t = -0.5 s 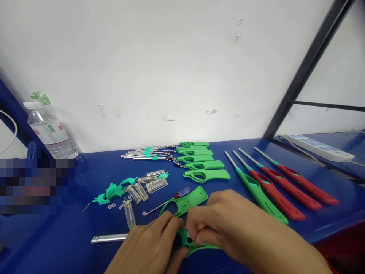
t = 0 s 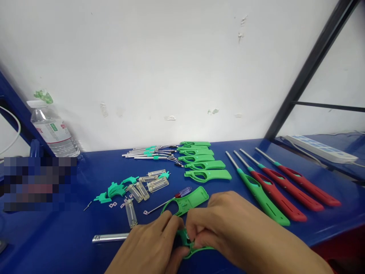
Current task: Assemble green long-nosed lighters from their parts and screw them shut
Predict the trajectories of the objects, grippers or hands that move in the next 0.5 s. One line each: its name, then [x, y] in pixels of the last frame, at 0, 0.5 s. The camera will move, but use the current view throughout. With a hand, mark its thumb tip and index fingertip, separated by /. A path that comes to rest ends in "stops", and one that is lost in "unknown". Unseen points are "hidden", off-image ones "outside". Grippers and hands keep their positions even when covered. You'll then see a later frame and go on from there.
right hand: [200, 238]/[196, 245] [210, 250]/[203, 231]

